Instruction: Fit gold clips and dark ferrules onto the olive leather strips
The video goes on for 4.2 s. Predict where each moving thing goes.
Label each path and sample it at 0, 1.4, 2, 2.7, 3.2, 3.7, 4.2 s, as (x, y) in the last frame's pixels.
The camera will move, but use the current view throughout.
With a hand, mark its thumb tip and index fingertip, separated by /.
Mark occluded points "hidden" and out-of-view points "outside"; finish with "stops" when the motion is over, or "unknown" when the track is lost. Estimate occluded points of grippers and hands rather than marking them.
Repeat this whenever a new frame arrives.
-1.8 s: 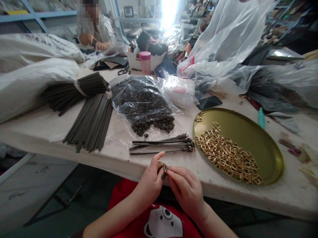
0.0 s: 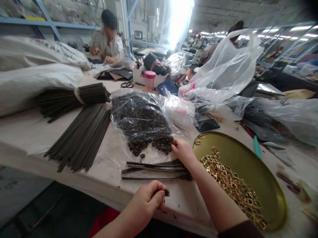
olive leather strip with gold clip: (164, 193) (168, 197) (167, 189) (167, 193) (167, 193) (167, 203) (163, 210)
small dark ferrule: (172, 143) (173, 195) (170, 188) (171, 193) (169, 191) (168, 204) (167, 207)
left hand: (165, 191)/(167, 197) (167, 197)/(170, 203) (164, 192)/(169, 194) (163, 196)/(167, 187) (165, 192)/(167, 191) (165, 193)/(169, 193) (170, 214)/(170, 194)
right hand: (173, 144)/(172, 146) (174, 192)/(175, 199) (170, 192)/(170, 193) (173, 198)/(169, 197) (170, 198)/(168, 197) (171, 199)/(172, 201) (173, 205)/(175, 209)

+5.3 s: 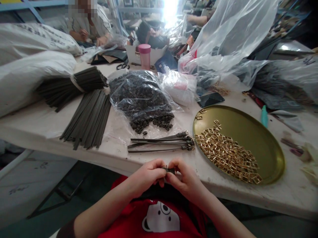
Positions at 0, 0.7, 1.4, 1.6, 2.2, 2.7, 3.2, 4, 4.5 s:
olive leather strip with gold clip: (168, 171) (165, 181) (167, 179) (168, 168) (158, 145) (159, 144) hidden hidden hidden
small dark ferrule: (170, 171) (170, 181) hidden hidden hidden hidden hidden hidden hidden
left hand: (165, 173)/(166, 175) (161, 184)/(165, 179) (168, 184)/(170, 182) (171, 172)/(171, 165) (124, 124)/(125, 124) (103, 116)/(99, 114) (146, 192)/(146, 190) (163, 168)/(163, 168) (167, 161)/(169, 161)
right hand: (169, 174)/(169, 172) (173, 178)/(173, 181) (168, 180)/(162, 170) (168, 171)/(164, 157) (176, 146)/(180, 134) (179, 145)/(181, 136) (183, 147)/(177, 146) (173, 146)/(170, 148) (167, 148)/(165, 148)

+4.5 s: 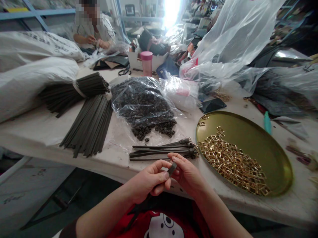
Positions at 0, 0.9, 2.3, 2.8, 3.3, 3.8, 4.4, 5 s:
olive leather strip: (149, 196) (138, 190) (150, 197) (169, 180) (169, 177) (168, 174) (169, 179) (169, 169)
left hand: (173, 173)/(175, 172) (127, 155)/(130, 146) (166, 178)/(174, 175) (173, 186)/(171, 181) (173, 182)/(169, 182) (169, 180)/(168, 180) (167, 185)/(169, 187) (166, 176)/(167, 178)
right hand: (172, 158)/(169, 157) (175, 177)/(171, 174) (177, 164)/(175, 163) (180, 167)/(180, 168) (174, 170)/(173, 173) (173, 174)/(170, 174) (173, 178)/(169, 183) (179, 167)/(176, 169)

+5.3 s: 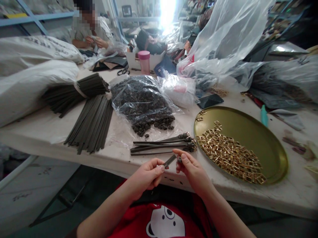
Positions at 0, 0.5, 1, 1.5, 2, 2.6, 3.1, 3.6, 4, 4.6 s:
olive leather strip: (169, 161) (170, 166) (169, 168) (169, 165) (171, 171) (171, 153) (168, 148) (167, 146) (164, 154) (164, 153)
gold clip: (199, 119) (199, 119) (199, 119) (199, 119) (199, 119) (199, 119) (200, 113) (173, 148) (169, 160) (169, 158)
left hand: (166, 166)/(166, 170) (165, 170)/(168, 175) (164, 170)/(165, 178) (164, 169)/(163, 176) (167, 173)/(165, 182) (168, 159)/(168, 166) (166, 151)/(165, 160) (173, 151)/(171, 155) (167, 159)/(167, 164) (165, 159)/(165, 163)
right hand: (181, 155)/(174, 151) (179, 160)/(179, 160) (171, 162)/(173, 163) (172, 168)/(169, 160) (170, 174)/(166, 168) (175, 155)/(172, 156) (197, 117)/(201, 117) (177, 149)/(169, 150) (168, 162)/(163, 156) (168, 162)/(164, 154)

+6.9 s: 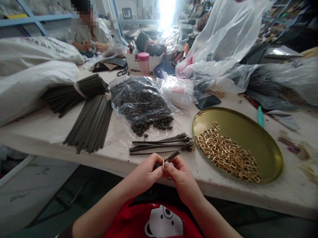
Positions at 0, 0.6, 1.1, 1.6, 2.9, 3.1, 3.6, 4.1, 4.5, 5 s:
olive leather strip: (168, 159) (166, 167) (164, 174) (166, 168) (159, 166) (166, 165) (169, 165) (163, 154) (161, 146) (164, 158)
gold clip: (163, 164) (163, 165) (162, 172) (165, 168) (160, 164) (164, 164) (168, 163) (165, 154) (163, 146) (166, 157)
small dark ferrule: hidden hidden hidden hidden hidden hidden hidden (170, 123) (170, 134) (167, 156)
left hand: (166, 167)/(166, 168) (163, 166)/(160, 169) (162, 173)/(160, 176) (162, 171)/(163, 175) (166, 164)/(163, 173) (163, 166)/(164, 178) (170, 172)/(177, 174) (164, 152)/(166, 158) (163, 147)/(163, 153) (164, 160)/(171, 156)
right hand: (165, 163)/(165, 162) (168, 171)/(166, 168) (165, 176)/(164, 173) (168, 170)/(171, 169) (167, 173)/(159, 160) (173, 168)/(166, 157) (167, 164)/(165, 157) (171, 128)/(169, 127) (167, 136)/(172, 137) (167, 158)/(167, 156)

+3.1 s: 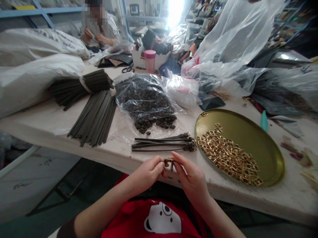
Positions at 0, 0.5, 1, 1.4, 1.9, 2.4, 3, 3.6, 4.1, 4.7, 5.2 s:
olive leather strip: (168, 162) (171, 162) (166, 151) (165, 143) (167, 154) (164, 161) (164, 163) (164, 166) (167, 173) (169, 175) (166, 176)
gold clip: (167, 161) (171, 160) (168, 151) (166, 143) (169, 154) (169, 159) (168, 158) (173, 163) (176, 174) stops
small dark ferrule: hidden hidden (173, 122) (174, 132) (170, 153) (167, 159) (166, 162) (170, 165) (170, 173) stops
left hand: (166, 162)/(165, 174) (172, 169)/(179, 171) (167, 149)/(169, 155) (166, 144)/(166, 151) (167, 157)/(174, 153) (176, 163)/(172, 150) (163, 165)/(166, 144) (168, 166)/(168, 169) (166, 174)/(169, 180) (166, 174)/(168, 180) (163, 176)/(167, 176)
right hand: (175, 165)/(169, 154) (169, 161)/(167, 154) (174, 126)/(172, 126) (170, 134)/(176, 135) (169, 154)/(170, 153) (173, 158)/(166, 158) (168, 159)/(161, 158) (172, 165)/(171, 158) (169, 178)/(173, 171) (175, 180)/(168, 175) (176, 174)/(173, 173)

